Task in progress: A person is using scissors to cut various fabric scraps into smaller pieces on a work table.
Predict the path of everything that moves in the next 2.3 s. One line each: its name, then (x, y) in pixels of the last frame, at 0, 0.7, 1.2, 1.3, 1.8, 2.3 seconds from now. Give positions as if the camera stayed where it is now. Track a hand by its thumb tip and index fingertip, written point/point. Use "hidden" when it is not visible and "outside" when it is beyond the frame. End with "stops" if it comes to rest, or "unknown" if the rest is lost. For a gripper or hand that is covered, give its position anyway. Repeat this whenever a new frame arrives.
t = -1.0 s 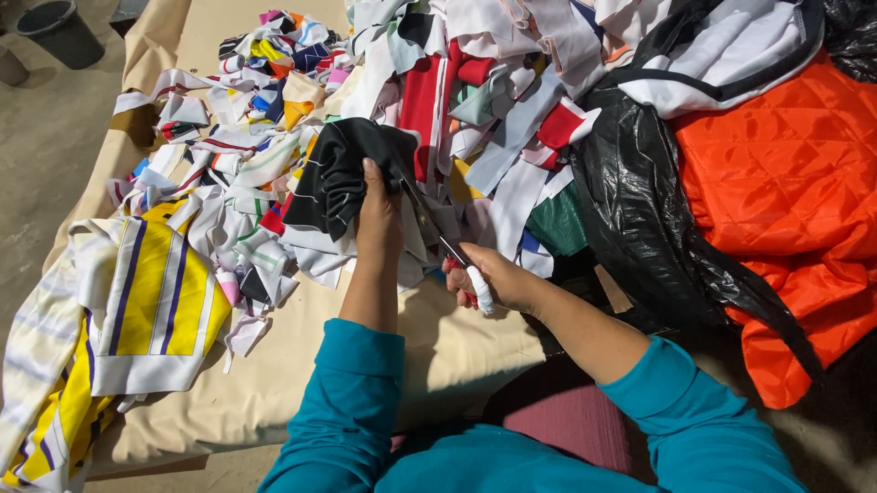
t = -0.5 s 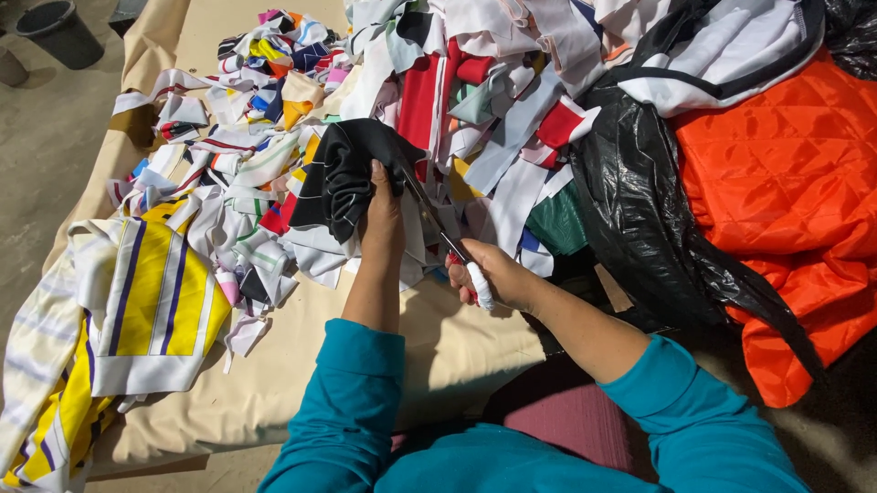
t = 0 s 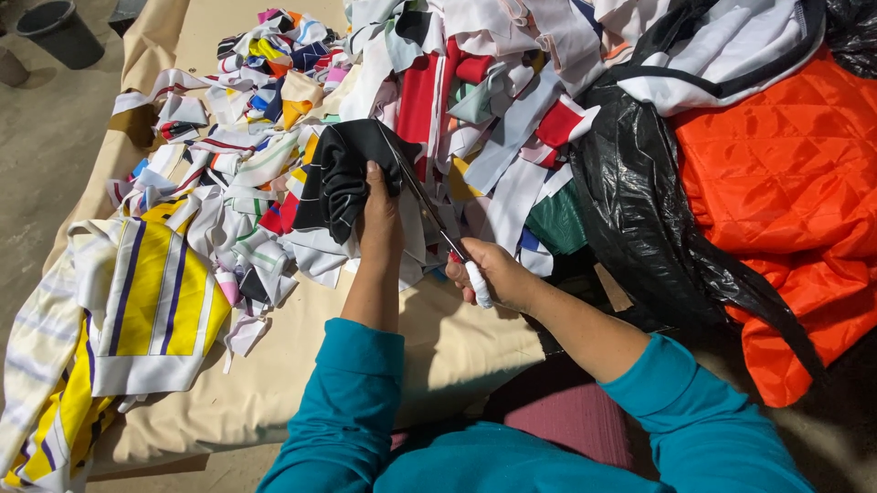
left hand: (368, 164)/(371, 157) (351, 152)/(360, 138) (362, 149)/(380, 143) (363, 147)/(383, 145) (342, 148)/(356, 135) (359, 153)/(371, 142)
right hand: (440, 264)/(450, 268) (435, 275)/(442, 282) (437, 269)/(446, 275) (437, 269)/(446, 274) (437, 280)/(450, 280) (438, 271)/(442, 284)

